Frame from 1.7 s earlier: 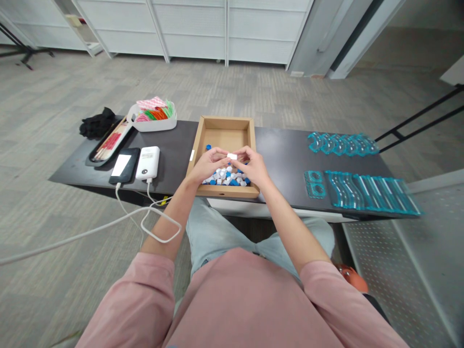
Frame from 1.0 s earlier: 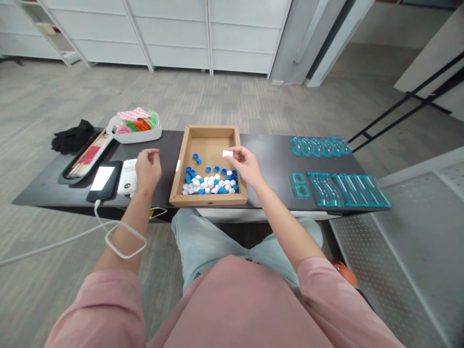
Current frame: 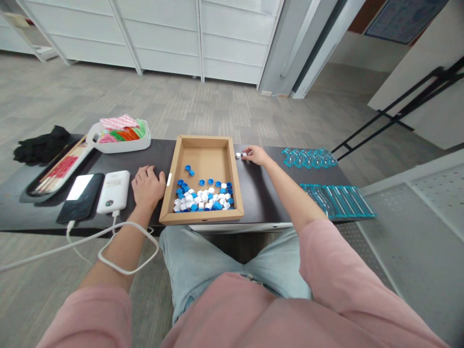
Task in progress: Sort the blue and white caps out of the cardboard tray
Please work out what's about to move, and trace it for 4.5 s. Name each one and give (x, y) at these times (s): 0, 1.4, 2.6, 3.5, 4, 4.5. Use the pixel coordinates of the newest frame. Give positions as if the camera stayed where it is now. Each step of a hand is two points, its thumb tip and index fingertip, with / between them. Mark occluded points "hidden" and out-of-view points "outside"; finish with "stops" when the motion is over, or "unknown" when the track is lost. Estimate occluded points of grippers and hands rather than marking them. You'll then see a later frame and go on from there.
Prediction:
white cap: hidden (224, 162) (242, 159) stops
white cap: hidden hidden hidden (213, 166) (219, 165) (250, 154)
white cap: hidden hidden hidden (215, 171) (205, 181) (205, 181)
right hand: (243, 159)/(243, 154) (224, 166)/(220, 164) (204, 196)/(195, 193) (210, 161)/(211, 162) (216, 165)/(217, 162) (249, 154)/(252, 154)

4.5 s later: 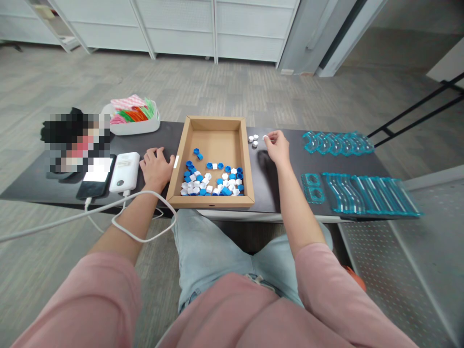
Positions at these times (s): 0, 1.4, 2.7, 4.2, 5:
blue cap: (220, 166) (220, 166) (224, 149) hidden (257, 167)
blue cap: hidden hidden hidden (218, 169) (266, 167)
right hand: (263, 139)/(266, 138) (258, 148)/(257, 133) (224, 154)/(217, 151) (227, 163)/(221, 161) (265, 166)/(269, 164)

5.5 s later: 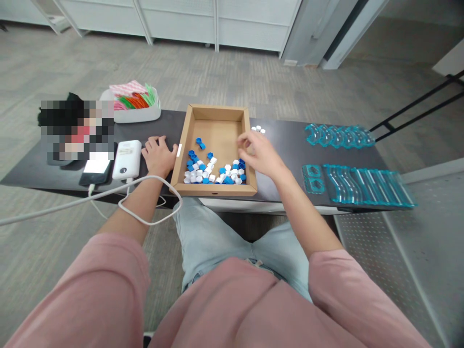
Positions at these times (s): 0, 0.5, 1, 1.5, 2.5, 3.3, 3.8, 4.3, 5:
white cap: (213, 160) (213, 160) (263, 131) (262, 132) hidden hidden hidden hidden hidden
white cap: hidden hidden (210, 164) (210, 164) (209, 164) (269, 132) (268, 132) (268, 132) hidden
white cap: hidden hidden hidden hidden hidden hidden hidden (208, 165) (269, 134)
right hand: (242, 153)/(234, 145) (212, 162)/(208, 161) (261, 133)/(261, 132) (251, 138)/(260, 123) (212, 166)/(205, 167) (269, 137)/(275, 132) (212, 166)/(209, 163) (205, 169)/(204, 164) (261, 141)/(265, 131)

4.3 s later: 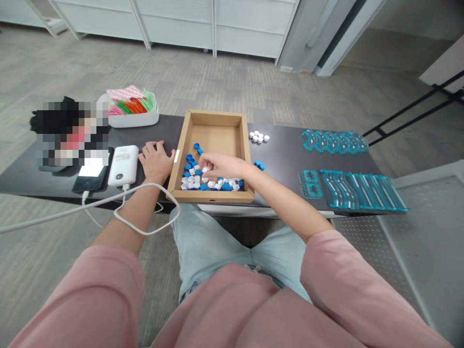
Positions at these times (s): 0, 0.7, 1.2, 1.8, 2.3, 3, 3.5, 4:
white cap: (206, 170) (267, 139) hidden hidden hidden hidden hidden hidden
white cap: hidden hidden hidden (206, 159) (272, 135) (268, 136) (268, 136) hidden
white cap: hidden hidden hidden hidden hidden hidden (200, 169) (273, 129)
right hand: (204, 175)/(202, 170) (259, 146)/(263, 136) (244, 135)/(242, 127) (209, 162)/(202, 160) (268, 134)/(276, 132) (230, 136)/(228, 132) (199, 168)/(196, 167) (270, 131)/(273, 128)

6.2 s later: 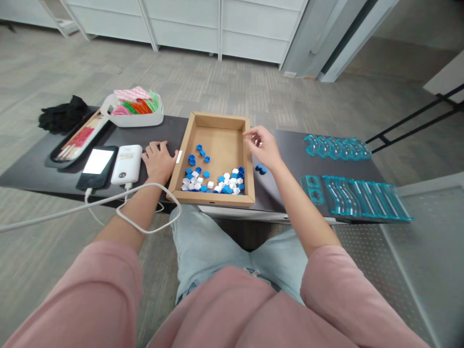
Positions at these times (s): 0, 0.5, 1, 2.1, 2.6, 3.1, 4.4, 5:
blue cap: (207, 174) (221, 157) (266, 164) (264, 166) (264, 166) hidden hidden hidden
blue cap: (207, 159) (207, 159) (207, 159) (261, 150) (270, 169) (270, 169) hidden hidden
blue cap: (202, 154) (202, 154) (202, 154) (202, 154) (202, 154) (198, 152) (269, 175) (269, 175)
right hand: (246, 144)/(243, 139) (224, 163)/(218, 160) (271, 170)/(263, 161) (256, 154)/(256, 150) (273, 168)/(277, 165) (203, 156)/(197, 152) (268, 181)/(270, 167) (207, 151)/(202, 144)

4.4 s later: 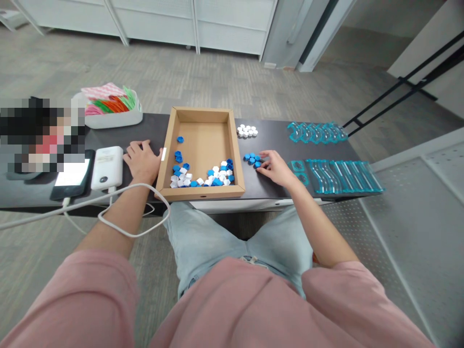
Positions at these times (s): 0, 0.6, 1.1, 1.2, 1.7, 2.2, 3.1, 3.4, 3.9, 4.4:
blue cap: (180, 139) (180, 139) (208, 134) (235, 128) (257, 153) (256, 153) (256, 153) (256, 153) (256, 153) hidden
blue cap: hidden hidden hidden (178, 154) (178, 154) (178, 154) (226, 139) (241, 146) (263, 157) hidden
right hand: (257, 170)/(257, 156) (193, 146)/(187, 140) (209, 141)/(205, 134) (230, 136)/(232, 131) (255, 147)/(263, 151) (195, 154)/(192, 152) (223, 138)/(221, 134) (261, 150)/(268, 148) (260, 161)/(267, 159) (233, 146)/(231, 143)

